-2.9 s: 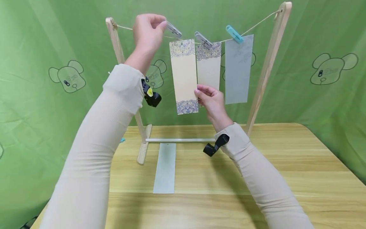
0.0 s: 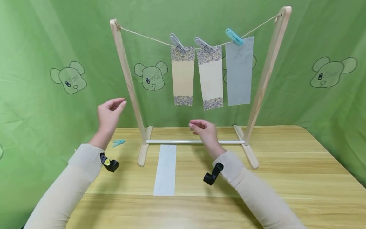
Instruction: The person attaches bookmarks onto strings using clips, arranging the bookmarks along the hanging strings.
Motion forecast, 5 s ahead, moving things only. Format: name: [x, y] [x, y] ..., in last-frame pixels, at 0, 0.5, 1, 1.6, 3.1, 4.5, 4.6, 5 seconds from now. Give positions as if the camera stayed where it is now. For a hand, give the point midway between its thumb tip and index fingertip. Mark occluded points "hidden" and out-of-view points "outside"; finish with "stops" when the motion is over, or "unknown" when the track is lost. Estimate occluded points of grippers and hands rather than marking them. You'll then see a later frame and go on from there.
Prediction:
left hand: [135, 100] [126, 124] [124, 135] [123, 140] [124, 142] [126, 143] [126, 143] [123, 140]
right hand: [198, 124] [191, 148] [183, 163] [177, 169] [183, 168] [181, 169] [181, 169] [185, 160]

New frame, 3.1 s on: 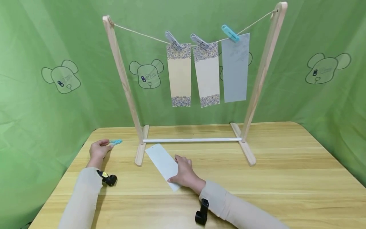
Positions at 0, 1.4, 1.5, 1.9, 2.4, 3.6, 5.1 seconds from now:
plain pale blue bookmark: [165, 166] [166, 166] [166, 166] [169, 165] [172, 165] [158, 103] [155, 73]
turquoise clothespin: [116, 142] [116, 142] [116, 142] [114, 140] [110, 131] [121, 69] [141, 28]
left hand: [121, 142] [122, 143] [123, 142] [119, 140] [116, 129] [126, 68] [144, 19]
right hand: [181, 167] [178, 168] [178, 168] [183, 159] [187, 159] [180, 109] [175, 83]

